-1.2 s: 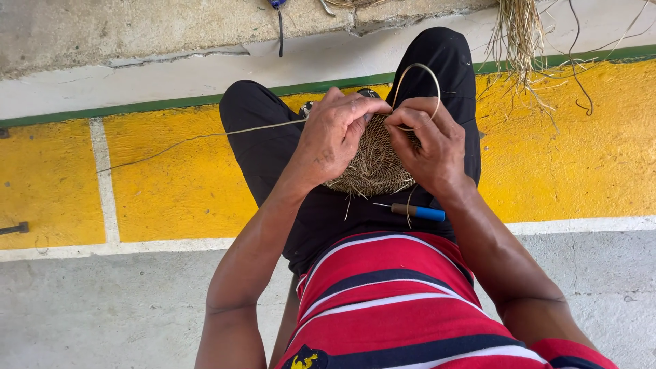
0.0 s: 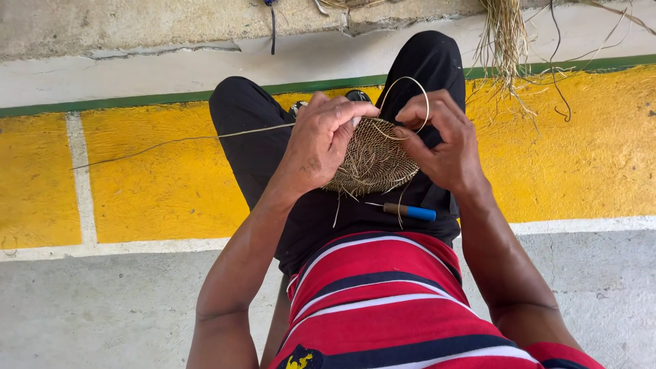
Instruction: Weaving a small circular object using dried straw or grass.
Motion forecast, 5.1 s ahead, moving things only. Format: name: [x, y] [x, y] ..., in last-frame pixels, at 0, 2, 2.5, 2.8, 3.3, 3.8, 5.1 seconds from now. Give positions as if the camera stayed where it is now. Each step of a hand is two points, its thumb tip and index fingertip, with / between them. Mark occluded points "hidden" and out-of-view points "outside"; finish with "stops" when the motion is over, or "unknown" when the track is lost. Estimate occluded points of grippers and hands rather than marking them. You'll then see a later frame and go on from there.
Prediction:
round woven straw piece: [366, 156] [376, 155] [364, 154] [365, 158] [372, 159] [369, 161] [366, 176]
pale straw weaving strand: [412, 79] hidden [417, 65] [419, 76] [421, 93] [422, 82] [404, 116]
left hand: [359, 120]/[375, 109] [364, 114]/[374, 106] [353, 121]/[375, 104] [360, 125]/[380, 108] [366, 137]/[383, 118] [363, 131]/[373, 116] [368, 159]/[361, 153]

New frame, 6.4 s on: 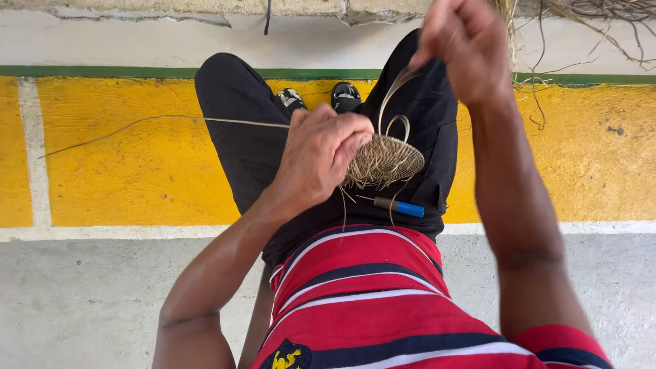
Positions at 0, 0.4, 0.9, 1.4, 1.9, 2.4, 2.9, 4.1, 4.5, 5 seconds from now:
round woven straw piece: [371, 161] [369, 149] [365, 150] [374, 148] [361, 145] [356, 144] [358, 146] [365, 154] [367, 160] [363, 154]
pale straw weaving strand: [390, 94] [394, 88] [387, 73] [392, 76] [407, 45] [408, 59] [410, 58] [384, 174] [366, 145] [359, 103]
left hand: [367, 139]/[370, 133] [365, 115]/[365, 109] [364, 113]/[380, 109] [371, 112]/[381, 111] [358, 105]/[374, 100] [361, 106]/[377, 100] [362, 107]/[378, 100] [358, 133]/[377, 121] [347, 144]/[371, 133] [350, 126]/[365, 120]
right hand: [402, 76]/[402, 68] [388, 84]/[390, 87] [392, 92]/[389, 90] outside/[406, 10] [452, 90]/[439, 73] [379, 118]/[386, 113] [380, 120]/[389, 115] [386, 118]/[377, 110] [373, 100]/[364, 98] [362, 54]/[388, 78]

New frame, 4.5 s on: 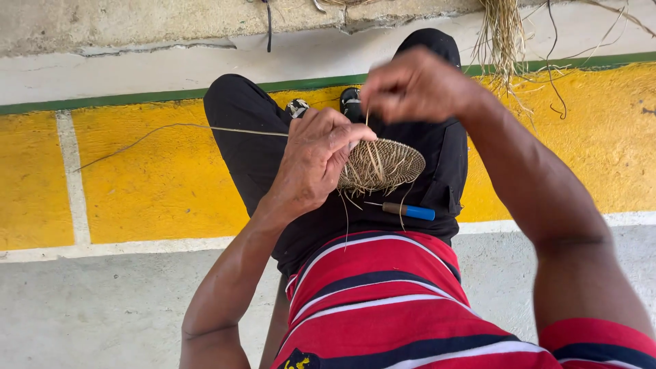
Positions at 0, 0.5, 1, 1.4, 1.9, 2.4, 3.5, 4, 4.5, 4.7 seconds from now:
round woven straw piece: [371, 164] [367, 159] [352, 142] [339, 123] [354, 138] [367, 158] [361, 155] [359, 156] [361, 157] [364, 154]
blue-handled awl: [406, 210] [406, 210] [406, 210] [393, 222] [379, 175] [390, 196] [387, 191] stops
pale straw weaving strand: [371, 149] [362, 107] [327, 46] [296, 58] [306, 85] [328, 114] [307, 107] [294, 106] [306, 116] [313, 116]
left hand: [350, 150]/[372, 138] [352, 131]/[367, 124] [330, 112]/[323, 100] [329, 118]/[317, 103] [342, 145]/[334, 136] [365, 179]/[360, 167] [356, 174]/[344, 165] [352, 177]/[345, 158] [352, 178]/[350, 155] [355, 180]/[354, 156]
right hand: [375, 104]/[366, 102] [362, 59]/[389, 81] [394, 15]/[392, 23] [386, 232]/[388, 213] [359, 177]/[357, 145] [384, 201]/[374, 172] [382, 199]/[369, 164] [375, 201]/[359, 166] stops

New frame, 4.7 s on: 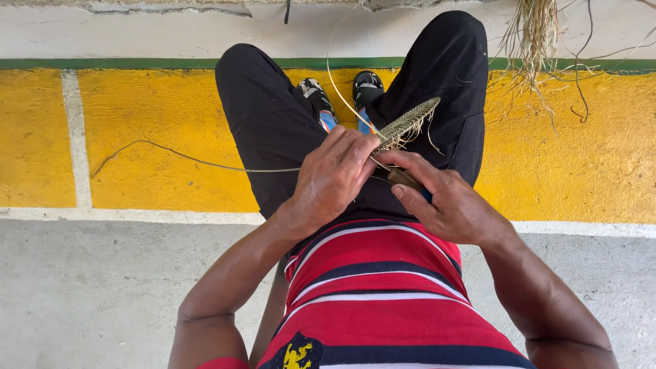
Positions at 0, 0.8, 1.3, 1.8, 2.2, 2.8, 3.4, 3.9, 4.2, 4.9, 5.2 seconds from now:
round woven straw piece: [387, 135] [376, 150] [379, 143] [366, 133] [370, 132] [372, 133] [369, 134] [369, 135] [366, 136] [366, 145] [373, 153]
blue-handled awl: [407, 181] [414, 212] [418, 204] stops
pale straw weaving strand: [335, 89] [356, 56] [385, 40] [400, 53] [461, 22] [455, 61] [446, 65] [464, 58] [460, 67] [452, 115] [403, 190]
left hand: [375, 163]/[377, 137] [367, 160]/[358, 142] [376, 116]/[373, 108] [397, 92]/[394, 99] [391, 88]/[394, 91] [381, 90]/[407, 82] [392, 89]/[409, 81] [394, 91]/[411, 86] [392, 95]/[412, 87] [388, 116]/[406, 104] [384, 136]/[414, 125]
right hand: [395, 190]/[383, 151] [411, 217]/[409, 198] [402, 121]/[400, 114] [412, 69]/[396, 82] [450, 50]/[449, 65] [429, 106]/[437, 100] [413, 102]/[428, 101] [425, 105]/[437, 100] [414, 101]/[425, 99] [408, 121]/[419, 111] [417, 122]/[409, 112]

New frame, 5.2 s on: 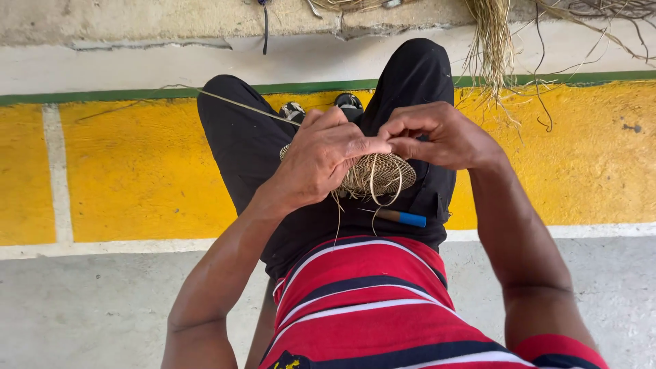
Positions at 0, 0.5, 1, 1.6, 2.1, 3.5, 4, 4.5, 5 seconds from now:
round woven straw piece: [354, 170] [356, 159] [357, 159] [350, 156] stops
pale straw weaving strand: [383, 204] [386, 95] [372, 104] [400, 95] [401, 87] [375, 97] [381, 95] [389, 86] [385, 114]
left hand: [363, 155]/[389, 144] [366, 133]/[383, 125] [366, 130]/[382, 127] [357, 125]/[376, 115] [363, 113]/[371, 101] [365, 113]/[364, 113] [364, 112]/[372, 109] stops
right hand: [391, 142]/[383, 134] [413, 61]/[403, 73] [371, 30]/[391, 58] [391, 150]/[396, 125] [386, 128]/[395, 125] [377, 40]/[389, 63] [401, 143]/[397, 138] [382, 119]/[387, 114] [380, 133]/[377, 117]

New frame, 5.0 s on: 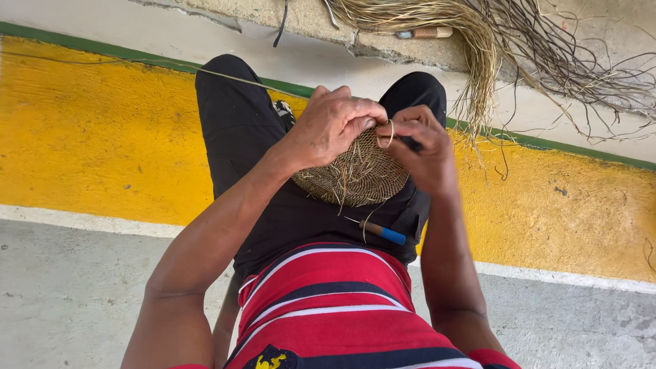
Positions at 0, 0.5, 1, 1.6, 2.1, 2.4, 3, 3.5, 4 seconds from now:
pale straw weaving strand: [392, 129] [396, 94] [386, 95] [395, 102] [405, 100] [403, 102] [378, 146] [384, 108] [382, 102]
left hand: [375, 123]/[384, 123] [377, 127]/[386, 128] [378, 119]/[382, 119] [366, 111]/[376, 111] [375, 113]/[386, 114] [375, 111]/[384, 113] [374, 124]/[384, 121] [370, 124]/[382, 122] [375, 119]/[383, 118]
right hand: [381, 146]/[384, 130] [415, 81]/[410, 94] [402, 63]/[409, 92] [418, 88]/[409, 91] [393, 130]/[400, 124] [386, 127]/[393, 122] [383, 124]/[378, 115] [391, 102]/[382, 101] [387, 75]/[390, 100]

